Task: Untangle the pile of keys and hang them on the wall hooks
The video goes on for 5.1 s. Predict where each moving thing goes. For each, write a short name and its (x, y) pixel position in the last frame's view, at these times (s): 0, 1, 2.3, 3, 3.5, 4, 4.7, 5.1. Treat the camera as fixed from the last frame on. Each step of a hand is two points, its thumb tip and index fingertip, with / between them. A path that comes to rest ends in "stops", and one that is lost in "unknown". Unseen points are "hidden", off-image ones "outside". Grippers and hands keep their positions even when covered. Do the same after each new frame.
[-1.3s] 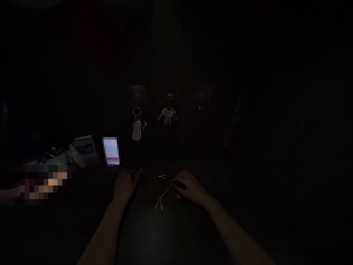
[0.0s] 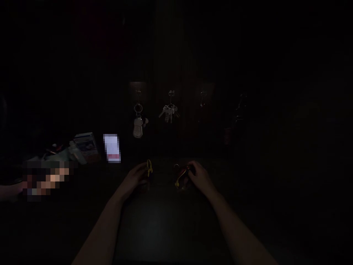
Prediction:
keychain with multicolored braided cord: (181, 175) (176, 189) (173, 197) (172, 198) (169, 194) (169, 193) (181, 191) (186, 182)
left hand: (146, 167)/(150, 163) (136, 165)/(139, 161) (168, 182)/(171, 181) (169, 181)/(169, 180) (167, 177)/(167, 177) (168, 178)/(169, 178) (161, 172)/(162, 173) (165, 173)/(165, 175)
right hand: (190, 171)/(186, 167) (200, 164)/(196, 158) (174, 177)/(173, 178) (171, 178)/(169, 178) (172, 179)/(169, 176) (172, 179)/(170, 177) (167, 180)/(166, 178) (178, 170)/(174, 170)

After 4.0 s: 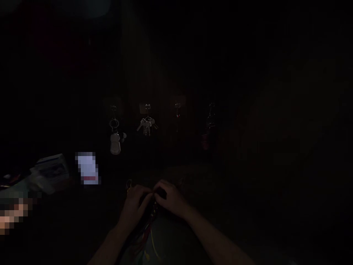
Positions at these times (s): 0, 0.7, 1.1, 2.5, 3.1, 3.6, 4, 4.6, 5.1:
keychain with multicolored braided cord: (153, 212) (165, 207) (169, 196) (172, 166) (170, 121) (178, 119) (179, 124) (178, 129) (178, 129)
left hand: (151, 195)/(152, 195) (142, 189)/(144, 189) (147, 189)/(148, 192) (151, 190)/(152, 187) (152, 193)/(154, 195) (152, 193)/(154, 194) (152, 193)/(154, 194) (152, 196)/(156, 197) (151, 197)/(154, 198)
right hand: (156, 195)/(152, 193) (149, 197)/(149, 195) (160, 185)/(156, 185) (173, 162)/(170, 159) (177, 114)/(179, 113) (184, 111)/(186, 110) (183, 127)/(183, 125) (185, 156)/(186, 149) (187, 173)/(186, 169)

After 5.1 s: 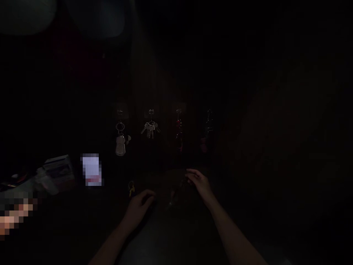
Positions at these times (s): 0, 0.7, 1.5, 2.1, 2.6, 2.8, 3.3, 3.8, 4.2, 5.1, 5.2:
key with red strap: (175, 195) (176, 194) (167, 193) (162, 190) (163, 187) (165, 185) (168, 185) (166, 186) (166, 187) (184, 150) (184, 142)
left hand: (154, 197)/(156, 198) (146, 194)/(149, 191) (159, 203)/(164, 196) (150, 187)/(150, 183) (148, 188)/(150, 182) (148, 187)/(151, 181) (156, 195)/(158, 188) (155, 193)/(155, 181) (153, 192)/(152, 180) (159, 194)/(160, 191) (159, 194)/(160, 192)
right hand: (187, 174)/(186, 171) (181, 191)/(176, 187) (170, 191)/(168, 192) (173, 186)/(172, 182) (176, 180)/(176, 178) (178, 178)/(178, 176) (182, 176)/(182, 171) (178, 181)/(177, 175) (178, 184)/(175, 177) (187, 152)/(187, 141) (187, 142)/(187, 132)

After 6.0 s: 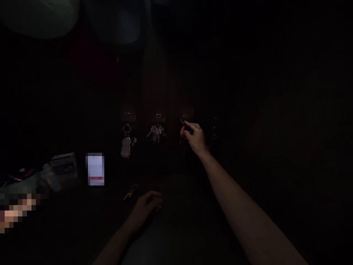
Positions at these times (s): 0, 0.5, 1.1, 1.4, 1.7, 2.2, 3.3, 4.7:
key with yellow cord loop: (130, 193) (130, 193) (130, 193) (133, 189) (134, 191) (149, 194) (164, 196) (170, 191)
left hand: (161, 199)/(162, 197) (161, 199)/(162, 197) (156, 196)/(158, 193) (135, 191)/(135, 189) (134, 193)/(134, 192) (147, 187)/(148, 189) (162, 200)/(165, 192) (160, 206)/(162, 194)
right hand: (185, 130)/(182, 122) (185, 144)/(186, 133) (181, 187)/(177, 182) (182, 187)/(177, 186) (181, 188)/(176, 187) (170, 192)/(165, 191) (169, 192)/(169, 191) (175, 183)/(176, 181)

